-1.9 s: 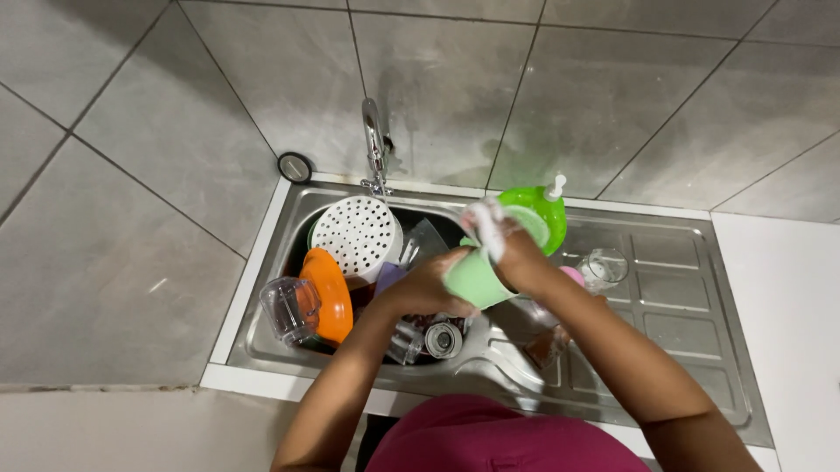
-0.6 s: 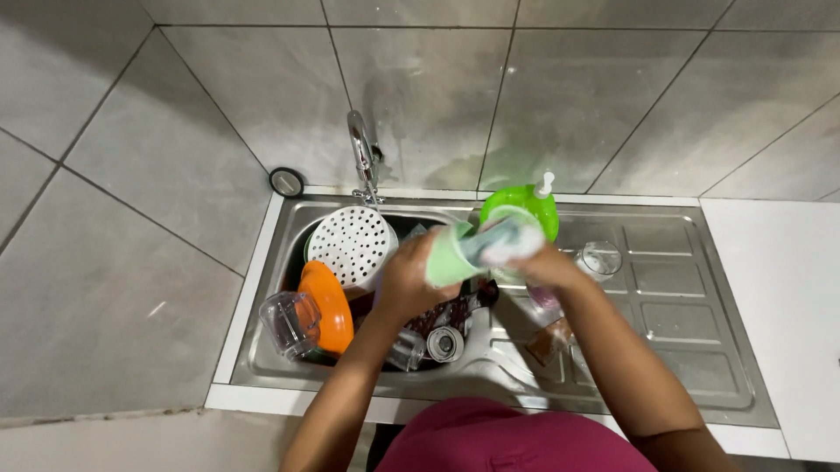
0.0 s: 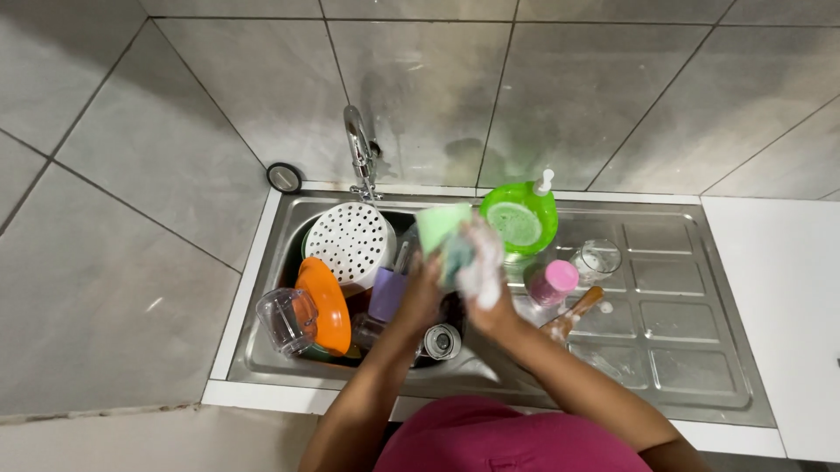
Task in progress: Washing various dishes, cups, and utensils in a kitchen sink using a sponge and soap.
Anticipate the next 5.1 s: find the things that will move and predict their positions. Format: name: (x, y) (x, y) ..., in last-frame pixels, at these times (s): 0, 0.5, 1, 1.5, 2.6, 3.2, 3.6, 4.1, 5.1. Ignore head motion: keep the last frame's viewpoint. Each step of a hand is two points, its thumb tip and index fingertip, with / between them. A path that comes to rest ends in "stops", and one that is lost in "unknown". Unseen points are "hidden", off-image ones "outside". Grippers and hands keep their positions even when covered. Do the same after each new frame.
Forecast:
light green plastic cup: (442, 232) (455, 267) (507, 276) (551, 260) hidden (558, 267) stops
purple plastic cup: (387, 294) (387, 294) (387, 294) (387, 294) (387, 294) (392, 284) (399, 291) (401, 245) (438, 271)
soapy green and yellow sponge: (459, 256) (486, 249) (522, 280) (603, 287) (540, 230) (507, 212) (498, 196) (401, 280) (453, 226)
left hand: (444, 249)/(447, 248) (459, 276)/(448, 257) (506, 311)/(495, 250) (542, 284)/(534, 234) (374, 255)/(360, 244) (409, 300)/(371, 262) (391, 278)/(420, 287) (393, 251)/(423, 244) (457, 278)/(439, 250)
right hand: (459, 258)/(470, 228) (478, 257)/(477, 236) (525, 294)/(522, 267) (600, 295)/(599, 278) (533, 232)/(536, 228) (498, 224)/(515, 196) (492, 202)/(503, 183) (406, 288)/(389, 275) (451, 234)/(449, 222)

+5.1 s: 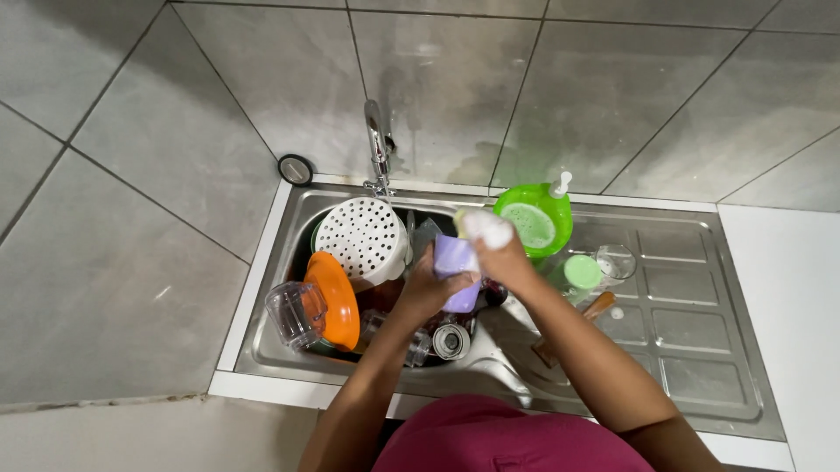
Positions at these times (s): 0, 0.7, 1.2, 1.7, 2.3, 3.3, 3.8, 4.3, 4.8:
purple plastic cup: (457, 271) (447, 255) (454, 266) (438, 241) (460, 273) (475, 268) (447, 236) (475, 265) (454, 256)
soapy green and yellow sponge: (472, 226) (471, 228) (480, 228) (473, 241) (480, 223) (497, 214) (482, 239) (497, 219) (491, 250)
left hand: (475, 278)/(457, 250) (446, 243)/(459, 241) (449, 257)/(469, 258) (438, 247)/(454, 242) (483, 285)/(465, 251) (493, 297)/(472, 257) (456, 242)/(445, 219) (495, 282)/(486, 257) (452, 259)/(449, 240)
right hand: (470, 234)/(467, 221) (468, 226)/(468, 192) (471, 227)/(469, 222) (460, 234)/(462, 199) (472, 219)/(466, 218) (508, 192)/(495, 217) (477, 238)/(483, 200) (488, 217)/(486, 213) (487, 256)/(493, 212)

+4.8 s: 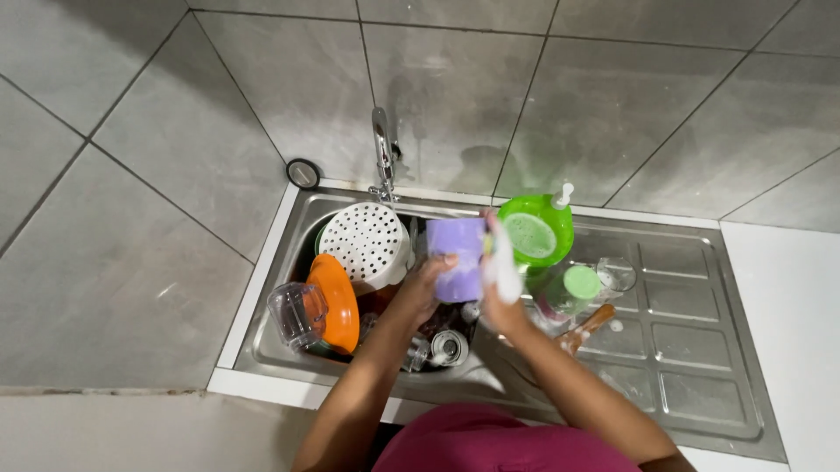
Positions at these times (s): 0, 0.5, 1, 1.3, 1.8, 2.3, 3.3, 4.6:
purple plastic cup: (455, 258) (469, 272) (460, 266) (486, 302) (467, 276) (472, 269) (470, 271) (464, 266)
soapy green and yellow sponge: (491, 252) (500, 222) (498, 259) (513, 233) (483, 250) (495, 251) (495, 276) (552, 259)
left hand: (454, 261)/(451, 243) (493, 284)/(469, 256) (453, 264)/(464, 243) (485, 327)/(495, 275) (477, 311)/(471, 242) (485, 302)/(470, 236) (478, 302)/(482, 234) (487, 276)/(465, 241)
right hand: (487, 257)/(494, 215) (495, 215)/(486, 212) (494, 263)/(495, 230) (523, 214)/(503, 231) (482, 268)/(474, 237) (487, 262)/(489, 250) (488, 302)/(481, 287) (571, 238)/(572, 234)

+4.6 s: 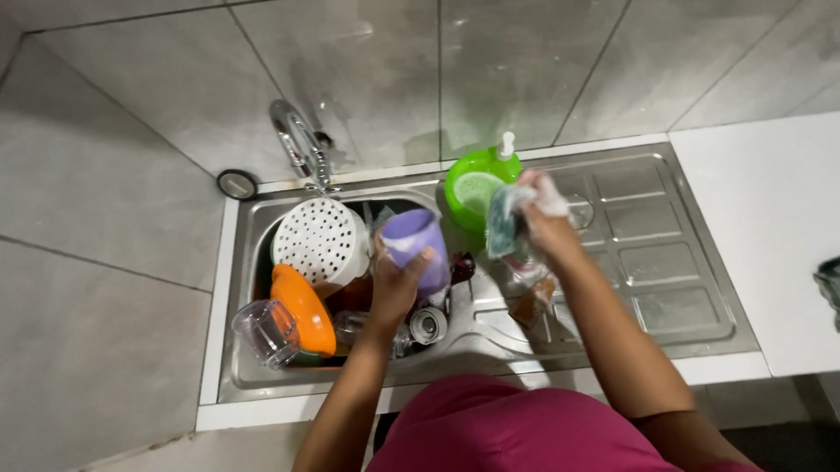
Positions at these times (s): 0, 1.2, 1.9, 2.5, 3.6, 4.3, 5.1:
purple plastic cup: (416, 248) (554, 230) (543, 224) stops
soapy green and yellow sponge: (504, 219) (579, 217) (454, 244) (449, 247) (394, 228) (469, 188) (488, 198)
bunch of metal spoons: hidden hidden (368, 226) (374, 239) (373, 219) (367, 224) (376, 246)
left hand: (437, 255)/(411, 221) (383, 267)/(379, 261) (381, 254)/(375, 247) (371, 261)/(377, 252) (370, 252)/(369, 248) (363, 216)/(372, 223) (372, 247)/(386, 246)
right hand: (518, 193)/(519, 188) (551, 250)/(561, 199) (432, 270)/(433, 228) (426, 265)/(426, 237) (378, 238)/(380, 233) (448, 187)/(469, 182) (471, 203)/(492, 193)

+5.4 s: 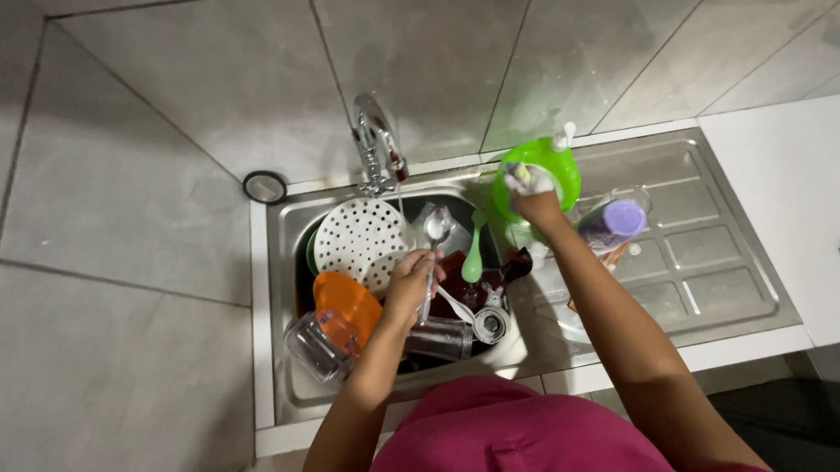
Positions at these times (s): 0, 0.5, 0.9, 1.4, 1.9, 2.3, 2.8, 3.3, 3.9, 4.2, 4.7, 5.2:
soapy green and yellow sponge: (522, 178) (450, 218) (485, 200) (497, 206) (495, 207) (491, 212) (462, 239) (489, 234) (489, 227) (481, 250) (487, 250) (485, 255)
bunch of metal spoons: (432, 254) (435, 254) (444, 244) (448, 259) (454, 266) (447, 262) (439, 262) (432, 236) (465, 225) (444, 230) stops
left hand: (431, 257)/(442, 257) (441, 267)/(445, 258) (437, 268)/(440, 263) (443, 263)/(453, 262) (450, 274)/(456, 263) (450, 269)/(452, 268) (448, 264)/(447, 247) (445, 245)/(451, 249) (466, 268)/(454, 279) (454, 244)/(454, 245) (458, 249)/(458, 246) (457, 255)/(456, 249)
right hand: (504, 182)/(507, 173) (446, 224)/(448, 195) (469, 205)/(477, 184) (474, 222)/(492, 197) (472, 222)/(488, 197) (468, 222)/(489, 202) (452, 250)/(459, 229) (470, 235)/(489, 213) (470, 236)/(464, 223) (462, 267)/(462, 248) (474, 268)/(473, 248) (465, 273)/(471, 255)

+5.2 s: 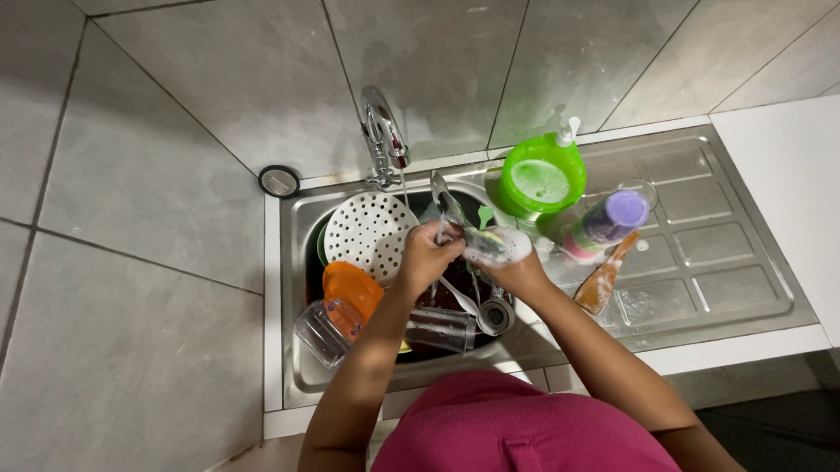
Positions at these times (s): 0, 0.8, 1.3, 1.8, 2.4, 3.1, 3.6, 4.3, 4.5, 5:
soapy green and yellow sponge: (488, 244) (493, 239) (506, 223) (503, 225) (499, 230) (497, 233) (490, 236) (481, 191) (450, 230) (453, 219)
bunch of metal spoons: (449, 219) (458, 226) (463, 237) (466, 235) (464, 232) (461, 226) (458, 217) (457, 234) (451, 257) (452, 259)
left hand: (461, 244)/(460, 239) (464, 246)/(463, 242) (465, 255)/(465, 256) (470, 260)/(474, 262) (470, 267)/(471, 260) (468, 261)/(470, 255) (458, 248)/(461, 247) (463, 253)/(464, 258) (460, 258)/(459, 265) (454, 263)/(457, 255)
right hand: (467, 261)/(474, 243) (473, 255)/(476, 237) (492, 237)/(494, 233) (489, 241)/(489, 233) (479, 245)/(481, 232) (476, 250)/(476, 233) (470, 250)/(475, 230) (471, 188)/(471, 178) (454, 199)/(457, 184) (439, 228)/(449, 195)

